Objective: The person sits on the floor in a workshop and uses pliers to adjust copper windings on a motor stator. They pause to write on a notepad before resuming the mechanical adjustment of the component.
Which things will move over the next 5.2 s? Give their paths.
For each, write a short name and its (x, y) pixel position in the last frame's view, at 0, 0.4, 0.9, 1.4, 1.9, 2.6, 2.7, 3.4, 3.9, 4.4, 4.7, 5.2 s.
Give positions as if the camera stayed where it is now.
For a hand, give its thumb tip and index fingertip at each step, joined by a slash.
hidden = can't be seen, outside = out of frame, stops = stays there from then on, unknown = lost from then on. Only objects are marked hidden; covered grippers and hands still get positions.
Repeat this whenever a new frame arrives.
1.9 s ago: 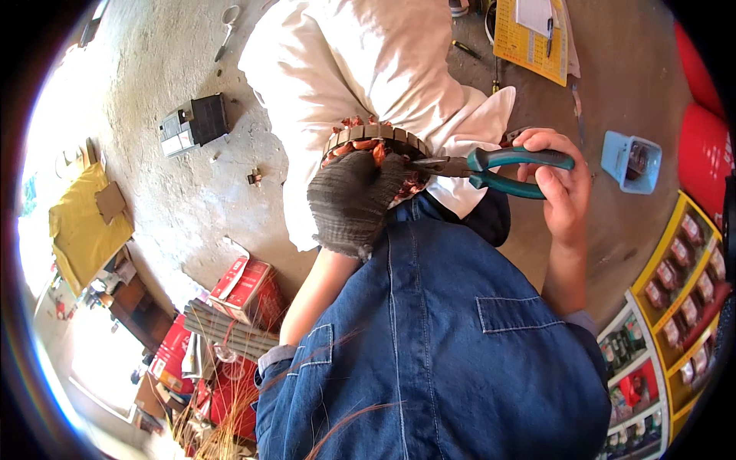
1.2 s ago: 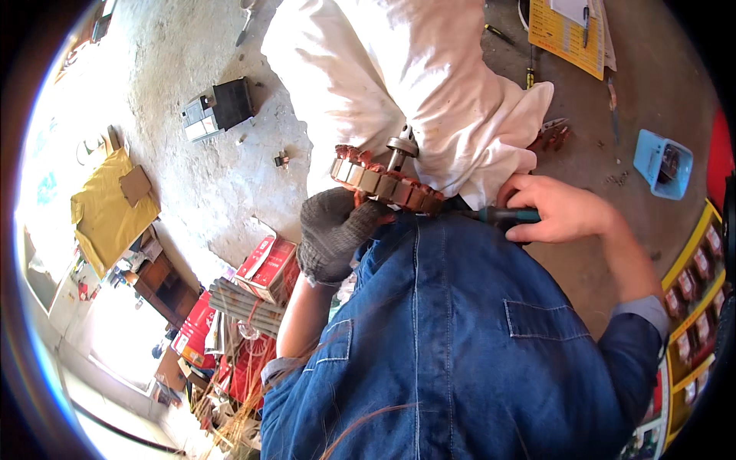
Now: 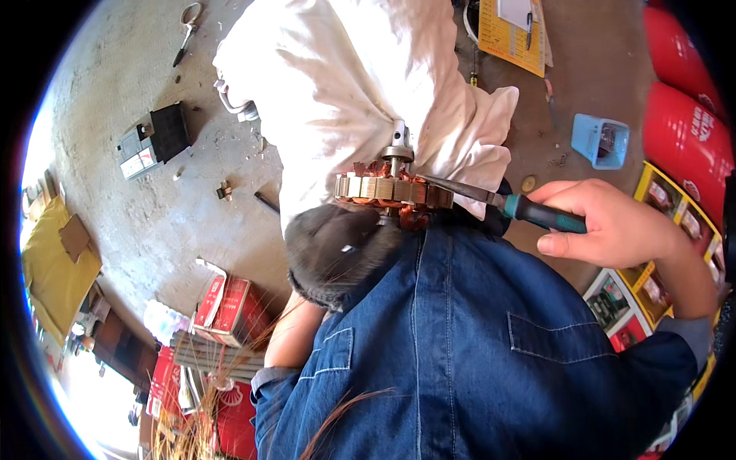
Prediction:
long-nose pliers with teal and black handles: (511, 206) (515, 205) (547, 176) (539, 218) (518, 205) (544, 207) (547, 207) (544, 216) (539, 215) (525, 222) (522, 217) (529, 202)
motor stator with copper windings: (394, 191) (399, 192) (396, 159) (408, 167) (407, 164) (409, 164) (408, 164) (407, 165) (406, 165) stops
left hand: (390, 231)/(370, 210) (392, 212)/(367, 167) (413, 197)/(381, 176) (426, 221)/(425, 186) (425, 216)/(426, 184) (427, 215)/(424, 192) (428, 216)/(425, 192) (427, 212)/(439, 181) (459, 202)/(486, 170) (448, 208)/(477, 174) (431, 199)/(434, 163) (431, 199)/(431, 156)
right hand: (542, 250)/(547, 235) (551, 255)/(573, 239) (577, 241)/(589, 228) (566, 278)/(576, 265) (531, 252)/(536, 236) (555, 258)/(568, 244) (558, 258)/(578, 249) (552, 278)/(567, 264) (554, 275)/(578, 262) (541, 271)/(556, 261) (541, 258)/(555, 249) (551, 233)/(565, 227)

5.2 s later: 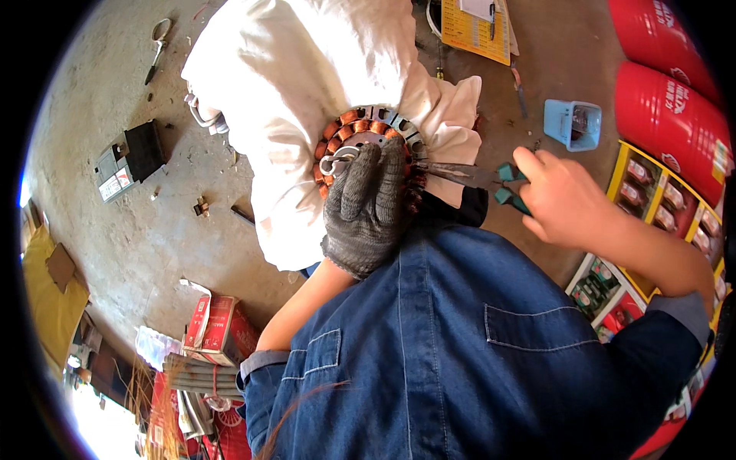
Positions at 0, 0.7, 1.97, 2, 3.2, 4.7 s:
long-nose pliers with teal and black handles: (503, 184) (503, 179) (458, 135) (463, 145) (481, 167) (461, 193)
motor stator with copper windings: (369, 159) (370, 158) (359, 149) (361, 154) (366, 169) (357, 170)
left hand: (403, 191)/(398, 146) (402, 185)/(412, 144) (367, 183)/(331, 134) (370, 187)/(332, 136) (384, 186)/(339, 141) (385, 215)/(359, 179)
right hand: (529, 212)/(543, 205) (536, 213)/(548, 198) (485, 193)/(467, 192) (490, 196)/(472, 196) (527, 196)/(515, 164) (483, 225)/(481, 209)

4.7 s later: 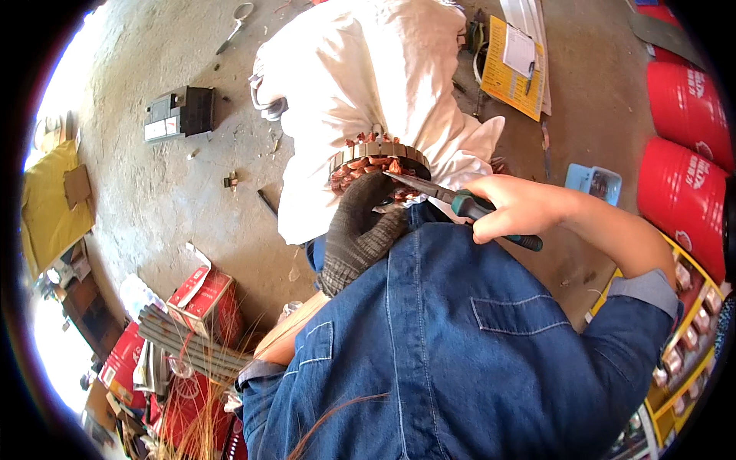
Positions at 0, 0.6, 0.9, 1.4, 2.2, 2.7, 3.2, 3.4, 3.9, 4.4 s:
long-nose pliers with teal and black handles: (462, 202) (455, 206) (468, 219) (459, 211) (489, 240) (445, 203) (393, 108) stops
motor stator with copper windings: (379, 167) (378, 169) (382, 177) (385, 170) (374, 197) (365, 205) (368, 196) (371, 185) stops
left hand: (393, 210)/(379, 176) (400, 200)/(385, 176) (405, 208)/(401, 204) (414, 208)/(409, 183) (389, 234)/(392, 215) (367, 236)/(361, 229) (370, 228)/(361, 220) (362, 208)/(371, 214) (356, 199)/(374, 194) (362, 204)/(376, 197)
right hand: (477, 236)/(479, 224) (472, 241)/(474, 233) (489, 253)/(485, 244) (471, 247)/(474, 230) (504, 272)/(491, 247) (448, 224)/(449, 197) (373, 219)/(381, 156) (379, 203)/(386, 149) (379, 196)/(384, 149) (375, 197)/(379, 150)

